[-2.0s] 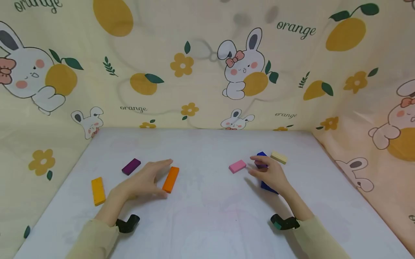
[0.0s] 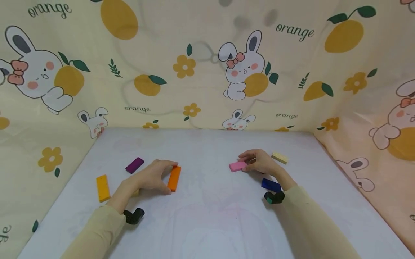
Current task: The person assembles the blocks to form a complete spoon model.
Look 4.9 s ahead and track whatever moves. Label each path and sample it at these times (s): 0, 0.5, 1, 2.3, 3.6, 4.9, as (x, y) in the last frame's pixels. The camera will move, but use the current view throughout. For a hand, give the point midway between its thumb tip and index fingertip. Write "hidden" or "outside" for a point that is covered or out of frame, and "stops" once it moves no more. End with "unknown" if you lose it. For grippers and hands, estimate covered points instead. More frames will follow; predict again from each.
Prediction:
orange block: (174, 178) (191, 182) (205, 190) (211, 188) stops
pink block: (238, 166) (237, 166) (238, 165) (238, 166) (215, 168) (209, 170)
left hand: (180, 177) (199, 183) (212, 188) (212, 183) stops
right hand: (244, 162) (243, 163) (243, 163) (244, 163) (223, 166) (218, 168)

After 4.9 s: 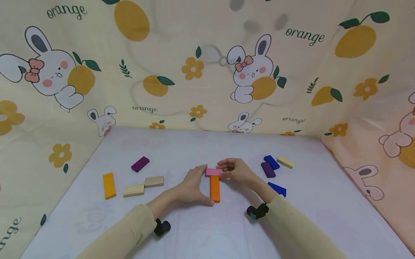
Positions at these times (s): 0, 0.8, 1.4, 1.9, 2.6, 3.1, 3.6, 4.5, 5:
right hand: (223, 170) (223, 170) (257, 168) (280, 175) (286, 180) (282, 183) (280, 187) stops

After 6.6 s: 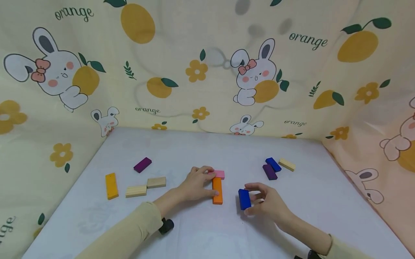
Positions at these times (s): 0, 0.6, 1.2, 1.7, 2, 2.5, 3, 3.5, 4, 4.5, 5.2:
blue block: (244, 199) (224, 215) (221, 213) stops
right hand: (248, 198) (228, 214) (226, 211) (224, 210) (224, 210) (223, 211) (226, 206) (249, 185) (271, 170) (273, 168) (272, 173)

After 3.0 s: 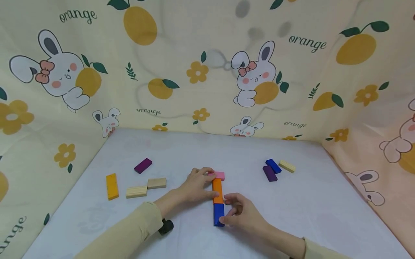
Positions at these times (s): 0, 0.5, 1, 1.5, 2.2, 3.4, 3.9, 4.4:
dark purple block: (270, 173) (270, 173) (270, 173) (270, 173) (269, 173) (268, 174) (268, 175) (254, 189)
right hand: (226, 207) (249, 186) (271, 171) (273, 170) (272, 174) (272, 174) (270, 175) (256, 187)

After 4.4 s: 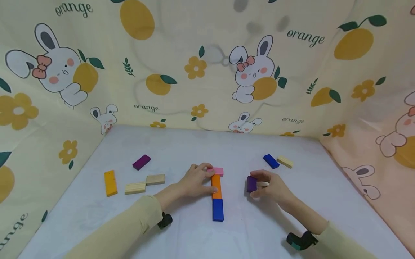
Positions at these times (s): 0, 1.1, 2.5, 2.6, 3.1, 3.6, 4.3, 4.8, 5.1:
dark purple block: (252, 184) (226, 234) (219, 232) stops
right hand: (254, 183) (228, 230) (223, 225) (223, 225) (229, 205) (228, 200) (226, 197) (222, 201) (221, 204)

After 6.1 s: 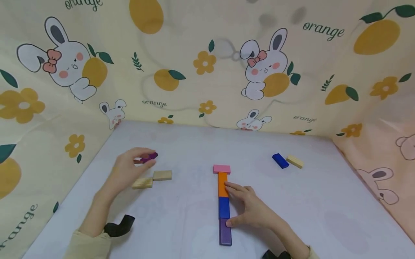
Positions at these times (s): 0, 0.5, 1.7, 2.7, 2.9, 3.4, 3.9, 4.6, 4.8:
yellow block: (119, 178) (119, 178) (122, 181) (123, 178) (121, 177) (115, 162) (119, 160) (165, 156) (184, 155)
left hand: (159, 158) (118, 163) (125, 174) (123, 177) (121, 176) (112, 166) (115, 163) (162, 158) (181, 156)

